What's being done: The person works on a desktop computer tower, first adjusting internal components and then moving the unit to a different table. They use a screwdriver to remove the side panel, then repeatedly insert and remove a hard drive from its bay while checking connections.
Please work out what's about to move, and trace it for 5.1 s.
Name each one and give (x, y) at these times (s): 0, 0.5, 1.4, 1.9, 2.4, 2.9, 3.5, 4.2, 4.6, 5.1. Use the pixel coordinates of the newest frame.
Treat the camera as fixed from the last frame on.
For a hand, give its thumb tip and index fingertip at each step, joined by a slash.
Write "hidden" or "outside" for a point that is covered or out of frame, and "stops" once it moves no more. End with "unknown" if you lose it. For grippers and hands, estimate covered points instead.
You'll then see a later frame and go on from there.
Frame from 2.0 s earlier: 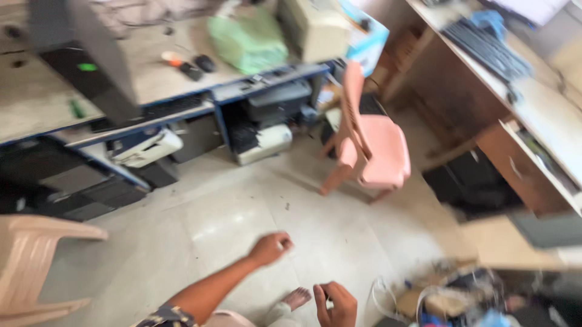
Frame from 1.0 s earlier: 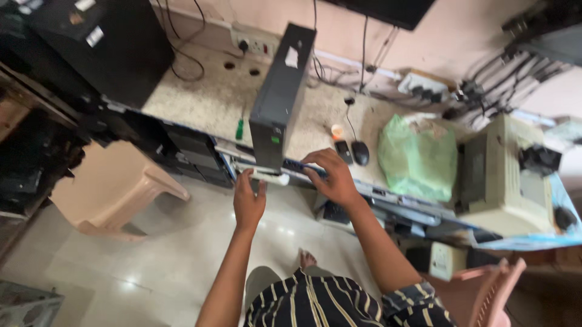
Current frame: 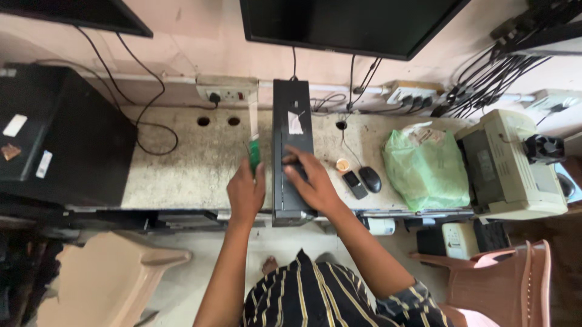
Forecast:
slim black computer tower with torn white sticker: (293, 150) (293, 150) (293, 150) (281, 145) (281, 148) stops
green-handled screwdriver: (254, 144) (291, 158) (305, 134) (394, 154) (403, 156) (413, 158) stops
green-handled screwdriver: (255, 176) (255, 176) (260, 133) (391, 155) (400, 159) (411, 164) stops
small orange paper cup: (343, 165) (343, 165) (343, 165) (343, 165) (343, 165) (343, 163) (367, 152) (401, 135) stops
black power cable with plug: (294, 73) (294, 73) (294, 73) (294, 73) (294, 73) (294, 73) (294, 73) (317, 71) (338, 127) (367, 116)
left hand: (260, 167)/(251, 164) (247, 163)/(242, 171) (262, 156)/(257, 157) (332, 173)/(302, 141) (320, 174)/(293, 142) (320, 174)/(291, 142) stops
right hand: (287, 173)/(288, 151) (284, 146)/(279, 139) (287, 145)/(289, 135) (384, 166)/(387, 165) (388, 174)/(391, 172) (339, 173)/(339, 157) (369, 140)/(378, 129) (310, 67)/(303, 74) (321, 134)/(314, 143) (301, 96)/(294, 108)

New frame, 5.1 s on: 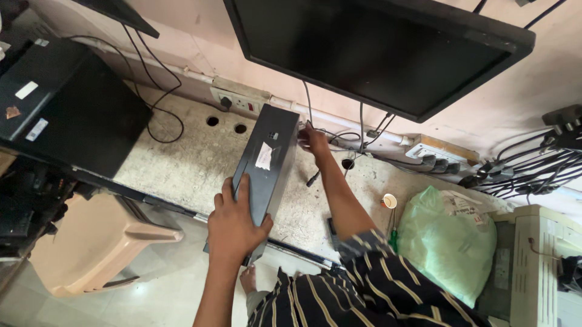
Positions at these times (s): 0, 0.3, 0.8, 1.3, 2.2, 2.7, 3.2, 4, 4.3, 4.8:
slim black computer tower with torn white sticker: (260, 176) (259, 179) (259, 180) (259, 179) (256, 179) (256, 178) (256, 180) (261, 178) (247, 186) (192, 168)
VGA cable with blue connector: (305, 139) (305, 130) (310, 130) (299, 163) (298, 156) (300, 156) (302, 140) (319, 190) (316, 202) (316, 202)
left hand: (268, 220)/(242, 176) (267, 221)/(241, 178) (267, 223)/(241, 177) (267, 221)/(242, 176) (268, 222)/(242, 177) (267, 221)/(241, 177) (266, 222)/(242, 178) (267, 228)/(235, 184) (264, 251)/(195, 238) (198, 232)/(151, 217)
right hand: (308, 124)/(299, 134) (300, 125)/(298, 128) (314, 116)/(309, 124) (296, 138)/(294, 144) (297, 130)/(296, 133) (292, 134)/(293, 134) (301, 118)/(297, 120) (308, 189)/(325, 178) (310, 155)/(319, 138) (261, 115)/(262, 115)

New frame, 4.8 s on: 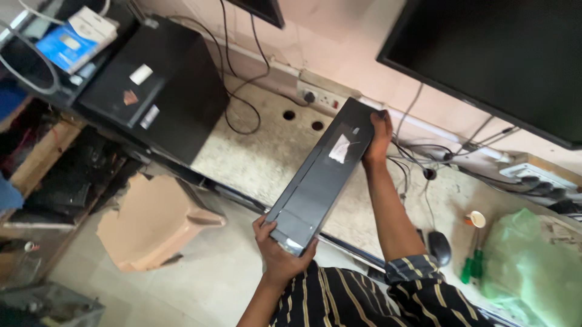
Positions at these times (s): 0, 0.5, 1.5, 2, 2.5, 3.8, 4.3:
slim black computer tower with torn white sticker: (323, 175) (224, 123) (204, 129) stops
left hand: (313, 239)/(276, 221) (201, 175)/(152, 157) (87, 283)/(65, 279) outside outside outside outside
right hand: (375, 119)/(372, 118) (273, 69)/(285, 64) (45, 246)/(43, 242) outside outside outside outside

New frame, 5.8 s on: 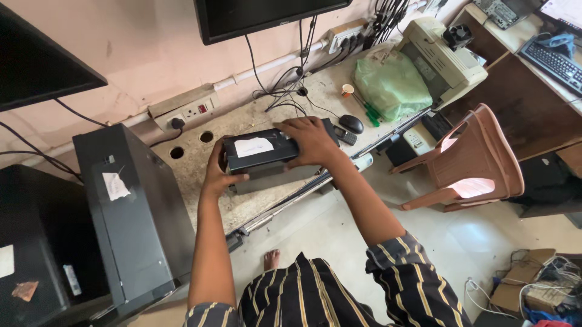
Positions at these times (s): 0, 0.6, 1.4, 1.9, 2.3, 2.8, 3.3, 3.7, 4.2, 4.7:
compact black desktop computer: (268, 154) (271, 143) (267, 164) (271, 162) (273, 162) (261, 168) (254, 170) (261, 168) stops
black vented side panel: (271, 176) (273, 152) (266, 165) (270, 164) (271, 163) (261, 170) (255, 172) (264, 166) stops
left hand: (248, 179)/(232, 138) (235, 133)/(221, 121) (223, 153)/(227, 155) (223, 155)/(226, 159) (215, 151)/(216, 155) (221, 218)/(223, 215) (291, 222)/(290, 219) (324, 181)/(318, 179) (324, 181)/(321, 170) (315, 177)/(300, 154)
right hand: (290, 172)/(276, 124) (312, 150)/(317, 118) (298, 117)/(287, 132) (299, 124)/(297, 126) (318, 176)/(318, 176) (294, 153)/(297, 151) (257, 130)/(257, 123) (282, 113)/(279, 111) (292, 125)/(293, 129) (296, 126)/(292, 123)

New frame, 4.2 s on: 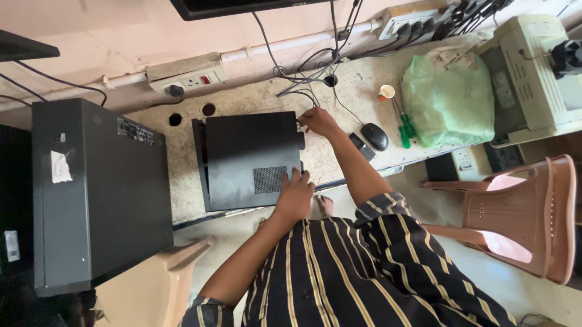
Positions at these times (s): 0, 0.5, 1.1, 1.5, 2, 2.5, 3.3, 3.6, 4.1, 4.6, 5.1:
green-handled screwdriver: (405, 118) (405, 118) (406, 118) (409, 119) (339, 188) (342, 186) (337, 184) (336, 182) (338, 184) (331, 187) (347, 178)
left hand: (307, 200)/(309, 185) (295, 195)/(287, 164) (296, 193)/(291, 164) (312, 188)/(297, 160) (309, 189)/(299, 159) (310, 192)/(299, 163) (311, 196)/(302, 164) (312, 199)/(303, 165) (311, 202)/(308, 181) (308, 199)/(304, 190) (308, 195)/(304, 195)
right hand: (301, 120)/(302, 123) (305, 123)/(301, 118) (411, 134)/(413, 128) (416, 126)/(417, 126) (344, 188)/(348, 192) (346, 186)/(348, 188) (344, 188)/(342, 185) (339, 185)/(339, 186) (343, 188)/(340, 181) (339, 189)/(332, 185) (356, 180)/(350, 176)

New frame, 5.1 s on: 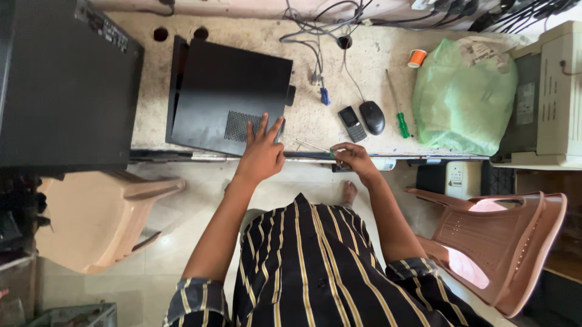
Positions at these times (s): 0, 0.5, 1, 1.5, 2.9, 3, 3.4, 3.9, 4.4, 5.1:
green-handled screwdriver: (329, 152) (390, 130) (392, 121) (392, 121) (392, 121) (392, 121) (392, 121) (392, 121) (392, 121) hidden
black vented side panel: (234, 98) (233, 101) (233, 101) (233, 101) (231, 102) (231, 101) (241, 103) (252, 99) (400, 36) (389, 66)
left hand: (280, 156)/(275, 155) (281, 153)/(282, 142) (283, 155)/(274, 127) (278, 152)/(270, 121) (285, 149)/(267, 111) (285, 149)/(267, 111) (292, 149)/(273, 115) (166, 117)/(160, 109) (168, 117)/(166, 112) (169, 116)/(168, 112)
right hand: (336, 156)/(332, 151) (383, 135)/(393, 123) (354, 123)/(353, 121) (296, 70)/(295, 74) (279, 120)/(285, 126) (279, 120)/(285, 126) (286, 119)/(284, 119) (300, 120)/(307, 107) (424, 64)/(435, 55) (379, 107)/(384, 98)

